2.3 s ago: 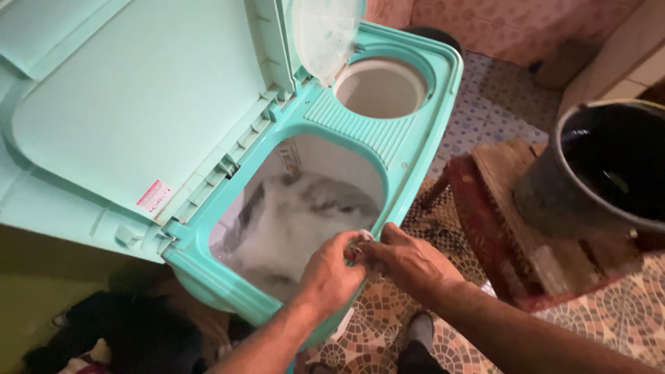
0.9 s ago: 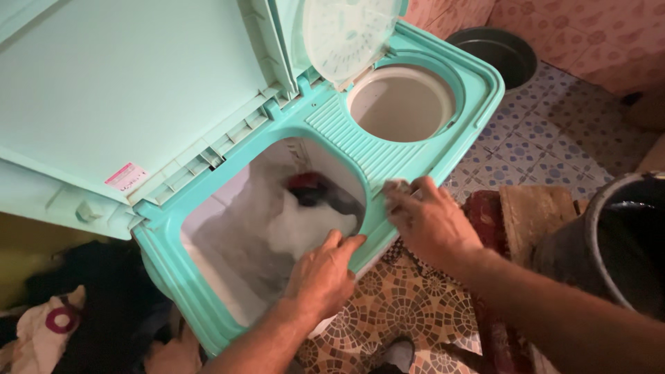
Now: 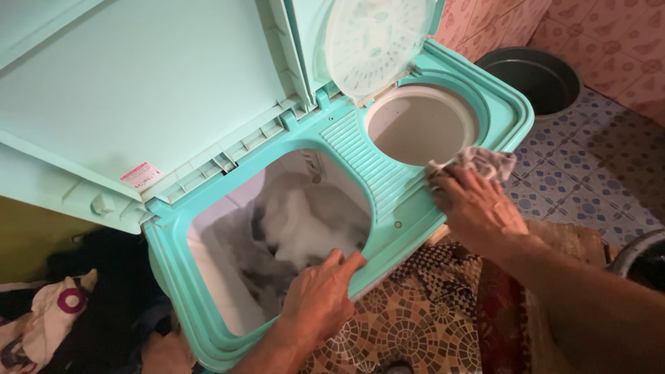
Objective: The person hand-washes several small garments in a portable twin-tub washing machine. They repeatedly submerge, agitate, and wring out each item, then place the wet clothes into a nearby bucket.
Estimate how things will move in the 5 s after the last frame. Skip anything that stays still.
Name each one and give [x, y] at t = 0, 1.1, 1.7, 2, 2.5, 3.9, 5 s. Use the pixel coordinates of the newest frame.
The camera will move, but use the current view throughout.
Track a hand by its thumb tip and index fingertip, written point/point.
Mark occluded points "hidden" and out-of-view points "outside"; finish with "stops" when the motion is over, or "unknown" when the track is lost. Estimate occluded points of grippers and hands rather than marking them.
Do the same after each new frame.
light gray cloth rag: [473, 169] [453, 176] [405, 222] [411, 225] [343, 272] [346, 267] [365, 163]
left hand: [337, 297]/[359, 261] [335, 292]/[361, 265] [336, 298]/[352, 258] [339, 294]/[357, 252] [314, 315]/[331, 275] [310, 294]/[315, 264] [361, 228]/[356, 207]
right hand: [442, 198]/[429, 177] [445, 212]/[418, 193] [391, 255]/[363, 240] [414, 251]/[405, 241] [341, 307]/[336, 292] [365, 294]/[330, 271] [370, 159]/[364, 149]

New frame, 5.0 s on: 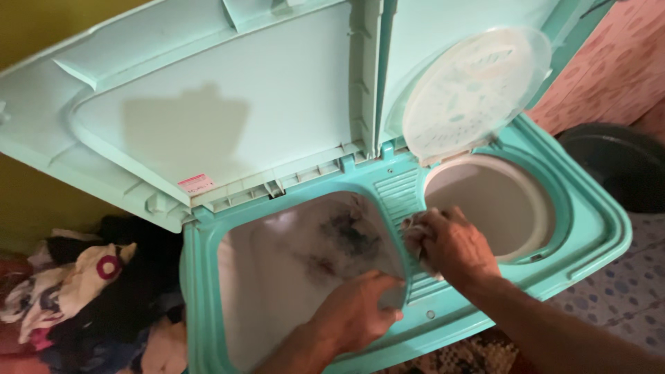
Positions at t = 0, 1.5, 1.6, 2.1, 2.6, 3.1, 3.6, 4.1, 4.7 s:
light gray cloth rag: [420, 237] [406, 217] [403, 215] [392, 218] [394, 203] [387, 198] [400, 184] [399, 185] [384, 174]
left hand: [399, 316]/[399, 286] [322, 236]/[321, 183] [318, 227]/[316, 170] [289, 234]/[283, 181] [293, 237]/[284, 185] [294, 235]/[283, 189] [293, 239]/[283, 199] stops
right hand: [427, 235]/[422, 221] [411, 238]/[404, 207] [416, 241]/[400, 217] [406, 247]/[386, 217] [399, 235]/[389, 202] [394, 224]/[380, 192] [405, 214]/[395, 182] [400, 210]/[395, 178] [353, 210]/[376, 172]

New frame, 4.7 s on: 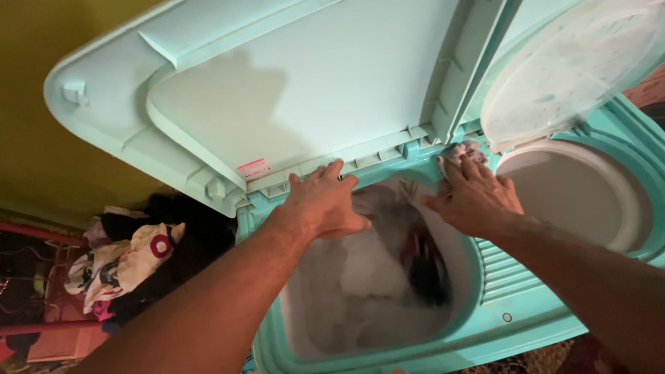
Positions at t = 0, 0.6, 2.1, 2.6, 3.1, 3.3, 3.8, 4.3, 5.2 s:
light gray cloth rag: [459, 161] [424, 173] [465, 238] [487, 185] [489, 204] [496, 218] [548, 252] [528, 273] [501, 281]
left hand: [363, 229]/[349, 182] [365, 229]/[349, 184] [362, 229]/[347, 185] [365, 231]/[348, 188] [363, 231]/[349, 187] [362, 232]/[348, 185] [361, 227]/[347, 186] [397, 249]/[392, 199] outside/[462, 318]
right hand: [423, 199]/[447, 158] [432, 208]/[419, 175] [478, 282]/[471, 242] [485, 200]/[502, 172] [503, 218]/[506, 223] [513, 228]/[522, 227] [579, 280]/[578, 259] [552, 309]/[537, 294] [538, 345]/[509, 326]

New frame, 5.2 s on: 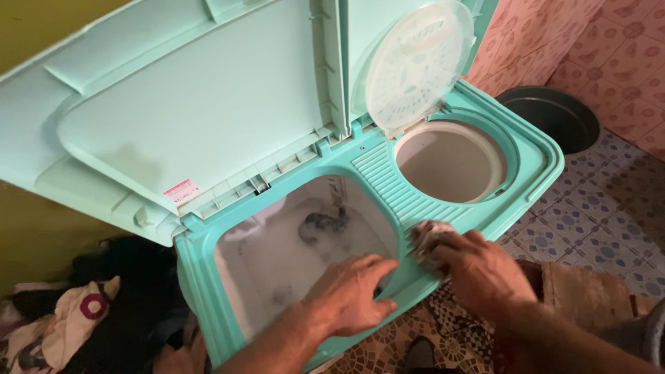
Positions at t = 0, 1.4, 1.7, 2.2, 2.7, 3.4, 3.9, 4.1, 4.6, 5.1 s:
light gray cloth rag: [430, 243] [298, 235] [281, 245] [193, 273] [40, 271] [23, 305] stops
left hand: [393, 309]/[391, 262] [221, 318]/[228, 279] [194, 354]/[192, 297] outside outside outside [28, 333]/[53, 347] [69, 333]/[96, 346] [121, 327]/[142, 344] [135, 308]/[153, 327]
right hand: [453, 268]/[431, 262] [238, 324]/[263, 284] [211, 353]/[235, 320] outside/[113, 371] [55, 365]/[89, 325] [116, 349]/[150, 316] [261, 363]/[279, 329] [307, 341]/[315, 311] [337, 320]/[341, 293] [332, 305]/[335, 280]

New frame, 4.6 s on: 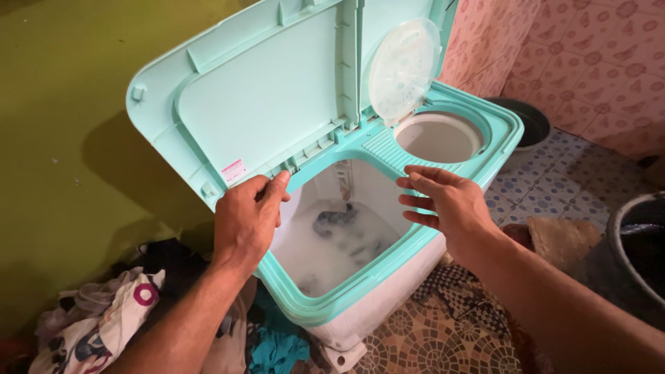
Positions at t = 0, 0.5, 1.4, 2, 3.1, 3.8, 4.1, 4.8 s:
left hand: [285, 175]/[284, 206] [288, 169]/[287, 199] [275, 163]/[276, 179] [318, 172]/[314, 181] [341, 189]/[338, 192] [341, 221]/[340, 214] [345, 215]/[347, 207] [356, 222]/[358, 208]
right hand: [414, 175]/[408, 171] [407, 170]/[401, 167] [355, 173]/[355, 171] [383, 173]/[381, 172] [362, 190]/[363, 186] [378, 201]/[373, 193] [378, 200]/[374, 191] [377, 192]/[370, 179]

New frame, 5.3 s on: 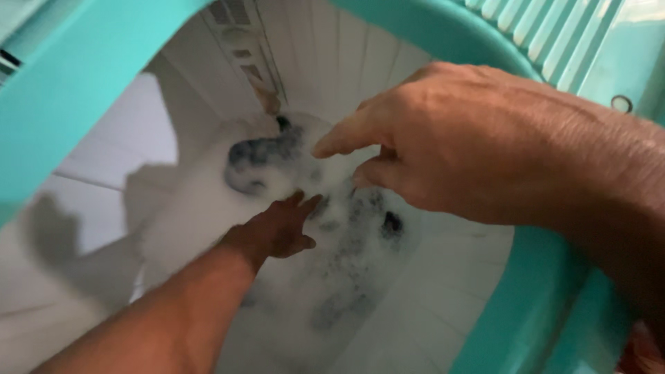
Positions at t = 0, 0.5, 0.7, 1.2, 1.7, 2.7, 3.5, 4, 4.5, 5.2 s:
red, black and white garment: hidden hidden hidden [317, 230] [332, 214] [263, 239] [229, 250] [211, 229] hidden hidden
left hand: [310, 246]/[318, 194] [316, 255]/[322, 215] [320, 257]/[316, 241] [295, 229]/[291, 227] [315, 181]/[324, 185] [265, 130]/[352, 159] [244, 167]/[269, 185] [118, 144]/[179, 158] unknown
right hand: [360, 176]/[329, 144] [361, 161]/[339, 124] [360, 159]/[335, 122] [375, 158]/[353, 140] [402, 150]/[365, 132] [182, 152]/[216, 201] unknown

